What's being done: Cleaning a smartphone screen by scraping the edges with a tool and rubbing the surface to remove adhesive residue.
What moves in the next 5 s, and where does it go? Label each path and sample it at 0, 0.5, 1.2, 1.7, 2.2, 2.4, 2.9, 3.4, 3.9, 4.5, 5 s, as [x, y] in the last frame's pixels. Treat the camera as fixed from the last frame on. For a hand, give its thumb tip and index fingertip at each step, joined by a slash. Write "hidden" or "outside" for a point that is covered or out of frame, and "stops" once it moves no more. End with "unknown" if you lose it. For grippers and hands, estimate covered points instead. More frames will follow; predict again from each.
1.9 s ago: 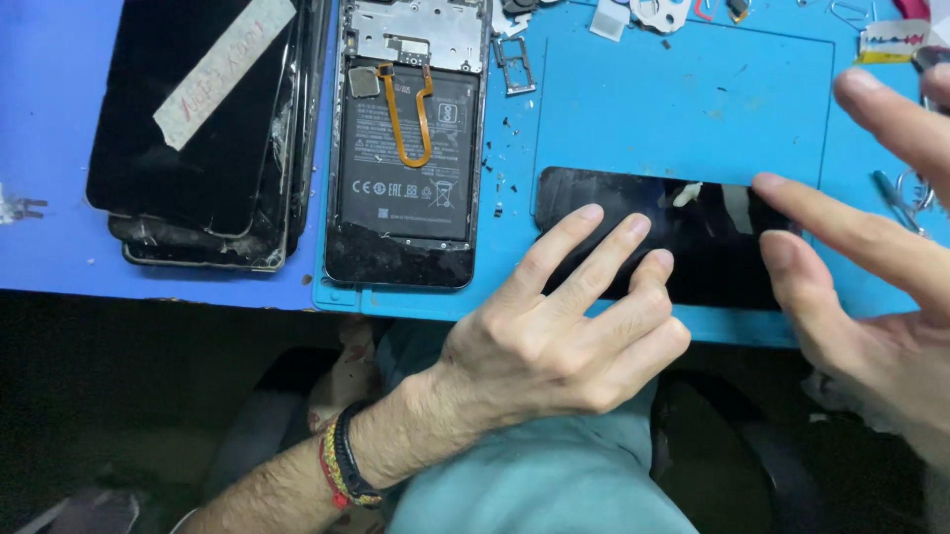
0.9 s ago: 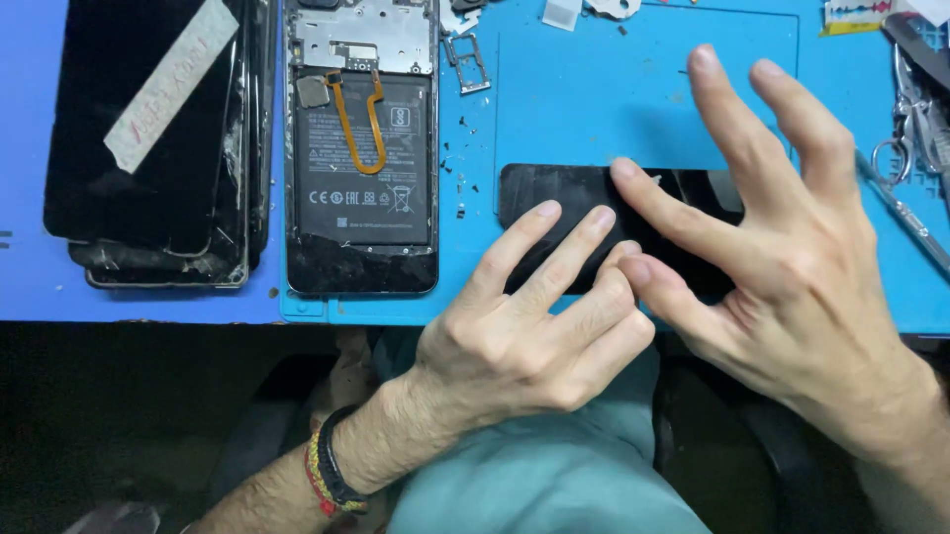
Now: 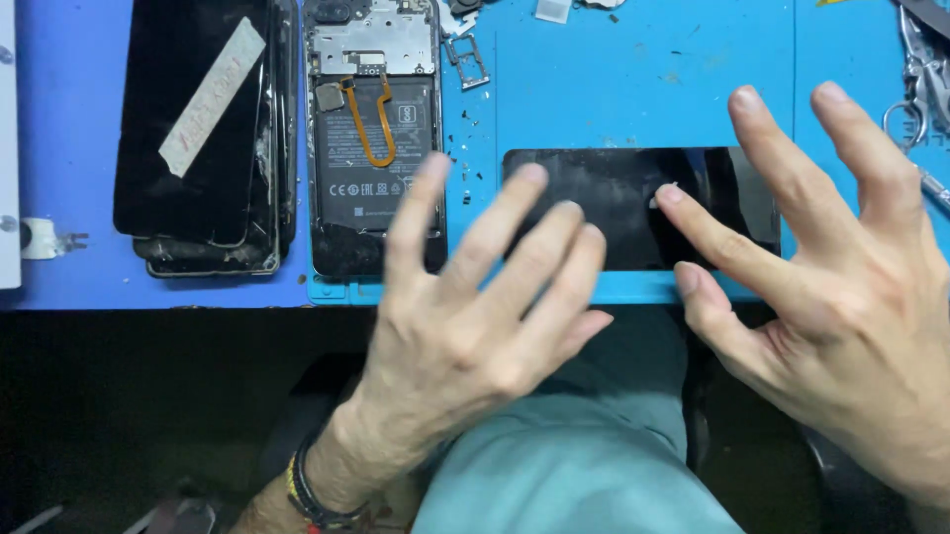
black smartphone screen panel: [641, 209] [632, 221] [623, 214] [641, 215] [648, 215] [652, 214] [656, 215] stops
small whitish wad of adhesive: [655, 200] [663, 199] [657, 191] [659, 230] [650, 212] [653, 224] [660, 249] [665, 245] [658, 209] [668, 233] [666, 253]
left hand: [617, 321]/[590, 233] [534, 246]/[549, 215] [495, 257]/[494, 282] [516, 264]/[518, 281] [558, 353]/[555, 290] [558, 359]/[557, 289] [561, 352]/[562, 289] [568, 349]/[566, 285] [570, 350]/[570, 283] [568, 345]/[565, 285] [566, 343]/[561, 289]
right hand: [690, 257]/[670, 193] [653, 289]/[645, 205] [659, 231]/[668, 179] [694, 222]/[670, 218] [636, 290]/[629, 205] [624, 289]/[616, 208] [670, 322]/[658, 259] [691, 317]/[676, 250] [626, 292]/[622, 200] [674, 310]/[660, 238] [698, 254]/[673, 238]

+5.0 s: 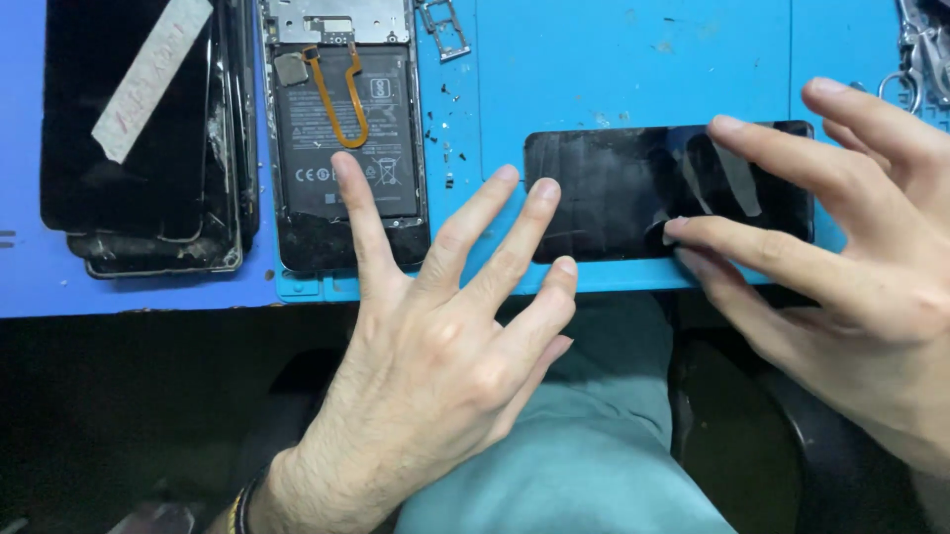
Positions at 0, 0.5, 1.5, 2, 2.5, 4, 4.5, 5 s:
black smartphone screen panel: [669, 191] [654, 202] [652, 200] [647, 198] [650, 204] [649, 213] [657, 208] [663, 201]
small whitish wad of adhesive: [669, 234] [637, 265] [626, 233] [614, 226] hidden [622, 259] [608, 266] [605, 266]
left hand: [565, 332]/[562, 276] [557, 326]/[549, 283] [559, 325]/[549, 281] [558, 337]/[551, 279] [561, 322]/[546, 284] [553, 339]/[544, 291] [558, 342]/[549, 285] [561, 341]/[547, 278]
right hand: [703, 235]/[677, 219] [654, 265]/[632, 241] [660, 318]/[621, 244] [634, 314]/[592, 239] [634, 234]/[619, 229] [681, 372]/[628, 248] [678, 380]/[616, 255] [676, 348]/[605, 243]

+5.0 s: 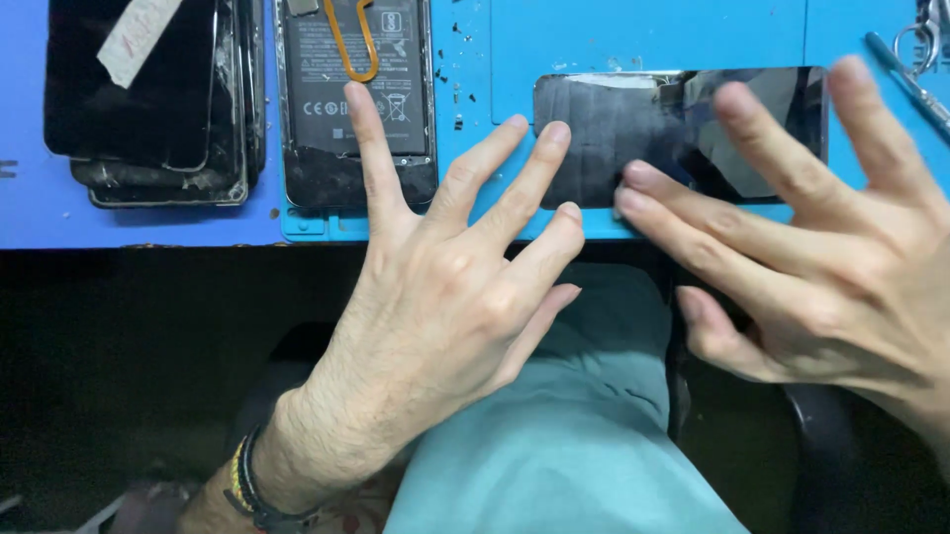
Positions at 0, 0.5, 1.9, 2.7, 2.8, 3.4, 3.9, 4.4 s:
small whitish wad of adhesive: [619, 209] [603, 193] hidden hidden hidden [696, 200] [681, 178] [654, 183]
left hand: [571, 288]/[560, 218] [576, 288]/[557, 231] [579, 281]/[560, 229] [602, 245]/[601, 216] [599, 258]/[600, 215] [594, 272]/[594, 214] [599, 270]/[596, 211] [602, 271]/[594, 213]
right hand: [689, 291]/[619, 186] [648, 219]/[611, 177] [858, 196]/[829, 137] [739, 286]/[679, 194] [729, 291]/[670, 188] [748, 295]/[694, 192] [732, 255]/[670, 187] [687, 267]/[628, 193]

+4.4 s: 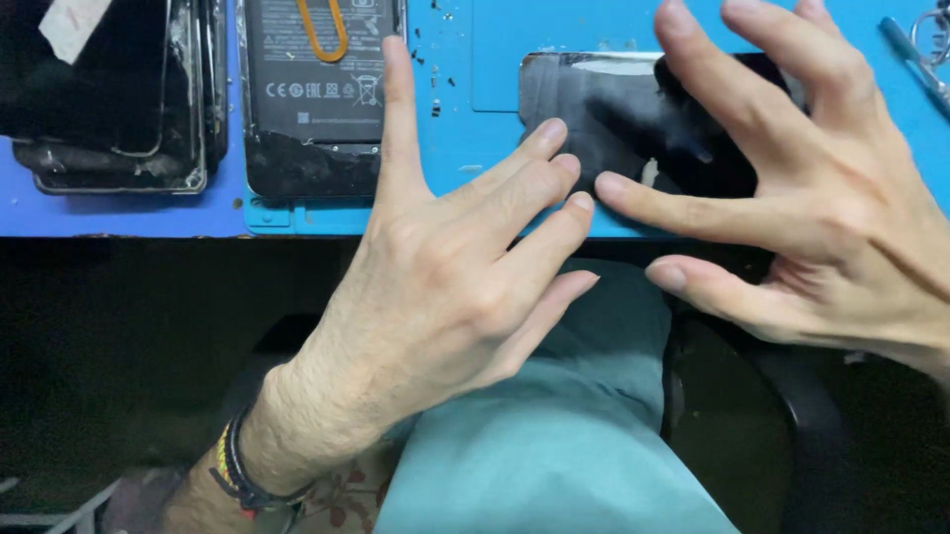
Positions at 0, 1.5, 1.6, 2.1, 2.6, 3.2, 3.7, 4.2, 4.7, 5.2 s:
black smartphone screen panel: [668, 126] [697, 115] [701, 118] [712, 119] [698, 120] [704, 115] [711, 116] [721, 120] [720, 116] [722, 111]
small whitish wad of adhesive: [649, 172] [785, 179] [757, 186] [774, 188] [761, 179] [745, 167] [766, 161] [762, 166] [768, 161] [760, 138]
left hand: [591, 268]/[582, 205] [616, 215]/[595, 207] [623, 207]/[616, 191] [716, 201]/[715, 202] [707, 200]/[718, 193] [709, 203]/[718, 193] [714, 216]/[727, 192] [723, 237]/[735, 191] [718, 234]/[733, 193] [718, 229]/[731, 189]
right hand: [682, 264]/[620, 183] [831, 203]/[810, 174] [809, 195]/[786, 166] [826, 183]/[775, 157] [827, 244]/[752, 188] [763, 261]/[728, 178] [775, 246]/[740, 165] [787, 246]/[756, 170] [819, 229]/[758, 166] [781, 224]/[747, 150]

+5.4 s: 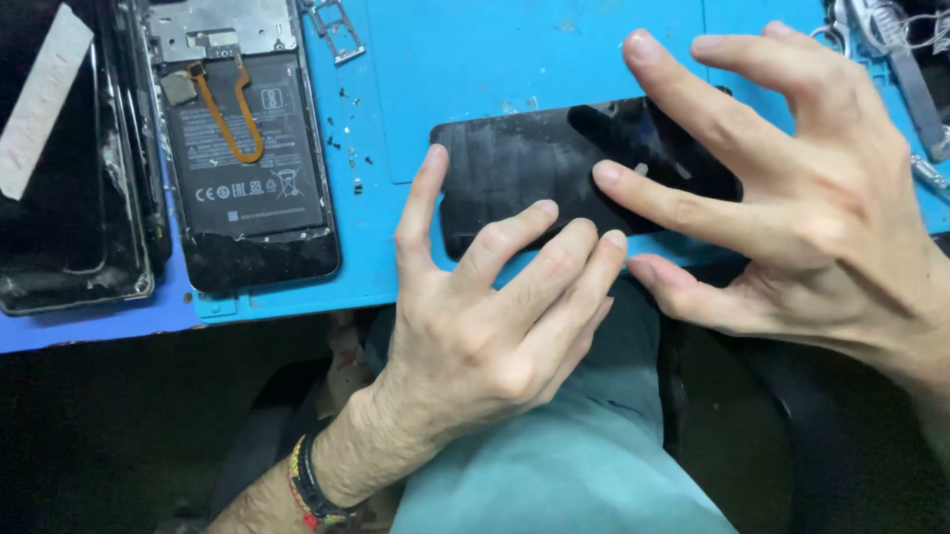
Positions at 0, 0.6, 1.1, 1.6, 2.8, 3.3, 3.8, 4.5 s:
black smartphone screen panel: [588, 172] [588, 170] [593, 169] [592, 173] [610, 169] [601, 180] [599, 182] [599, 162]
small whitish wad of adhesive: [640, 169] [652, 170] [654, 163] [636, 157] [675, 182] [674, 200] [667, 208] [672, 185]
left hand: [607, 279]/[619, 237] [602, 278]/[612, 238] [604, 279]/[617, 236] [611, 281]/[620, 236] [632, 299]/[644, 252] [620, 308]/[631, 263] [612, 282]/[626, 242] [606, 256]/[622, 233]
right hand: [656, 261]/[626, 179] [708, 267]/[630, 189] [704, 248]/[635, 187] [669, 245]/[615, 171] [738, 247]/[659, 181] [772, 271]/[718, 200] [704, 270]/[662, 187] [725, 272]/[652, 195]

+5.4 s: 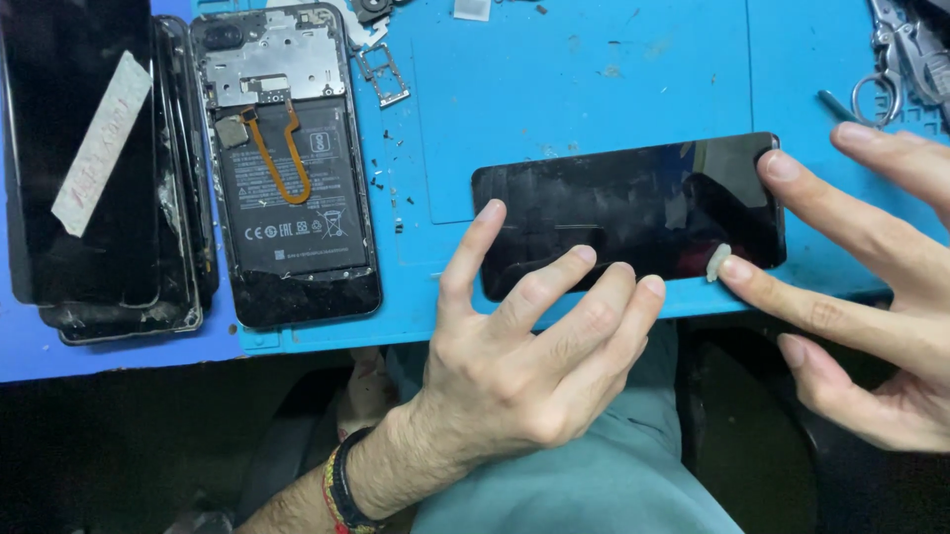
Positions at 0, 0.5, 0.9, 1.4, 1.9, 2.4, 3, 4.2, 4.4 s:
small whitish wad of adhesive: [717, 263] [687, 239] [687, 236] [710, 252] [700, 241] [677, 244] [700, 235] [742, 244] [732, 231]
left hand: [639, 309]/[654, 286] [637, 316]/[655, 287] [637, 319]/[650, 286] [636, 325]/[651, 290] [638, 329]/[652, 295] [637, 328]/[650, 292] [637, 325]/[646, 291] stops
right hand: [804, 337]/[717, 259] [723, 321]/[662, 244] [717, 339]/[659, 248] [762, 321]/[708, 247] [744, 331]/[684, 249] [710, 337]/[667, 252] [730, 330]/[687, 243] [797, 328]/[728, 250] [768, 322]/[710, 236]

